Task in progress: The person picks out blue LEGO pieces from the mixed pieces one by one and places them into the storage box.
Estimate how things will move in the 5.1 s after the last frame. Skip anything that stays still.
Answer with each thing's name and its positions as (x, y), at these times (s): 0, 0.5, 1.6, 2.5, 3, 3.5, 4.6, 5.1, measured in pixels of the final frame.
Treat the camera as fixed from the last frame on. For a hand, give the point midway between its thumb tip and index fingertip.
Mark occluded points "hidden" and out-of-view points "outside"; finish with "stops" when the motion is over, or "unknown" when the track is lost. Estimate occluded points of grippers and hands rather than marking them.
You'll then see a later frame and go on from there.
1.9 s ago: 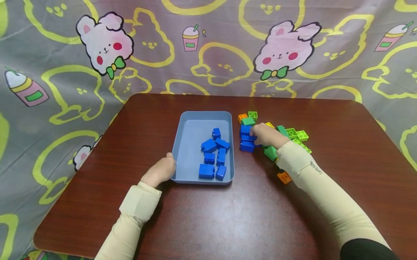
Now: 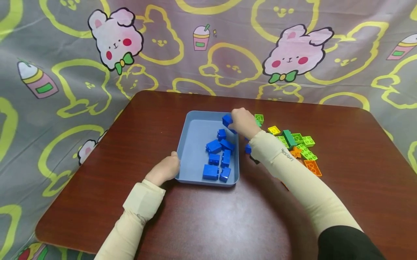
long blue LEGO brick: (228, 121) (225, 125) (224, 130) (227, 132) stops
narrow blue LEGO brick: (248, 149) (248, 149) (248, 149) (248, 149) (252, 149) (250, 149) (246, 138) (235, 150)
right hand: (230, 125) (227, 127) (225, 133) (248, 133) (249, 148) (250, 150) (243, 140) (232, 152)

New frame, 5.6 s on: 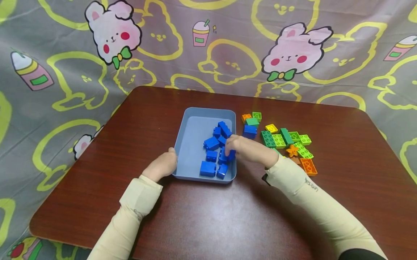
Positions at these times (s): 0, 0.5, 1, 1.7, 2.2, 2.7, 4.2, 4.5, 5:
chunky blue LEGO brick: (250, 131) (250, 131) (250, 131) (250, 131) (248, 132) (248, 131) (240, 120) (230, 112) (220, 115)
right hand: (229, 156) (227, 156) (227, 157) (242, 132) (246, 132) (248, 132) (239, 121) (229, 113) (220, 115)

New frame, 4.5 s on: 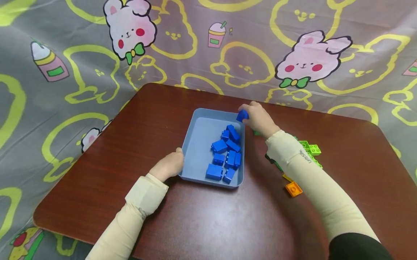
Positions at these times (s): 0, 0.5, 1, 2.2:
chunky blue LEGO brick: (242, 116) (233, 118) (233, 123) (233, 124)
right hand: (241, 116) (231, 118) (232, 121) (235, 123)

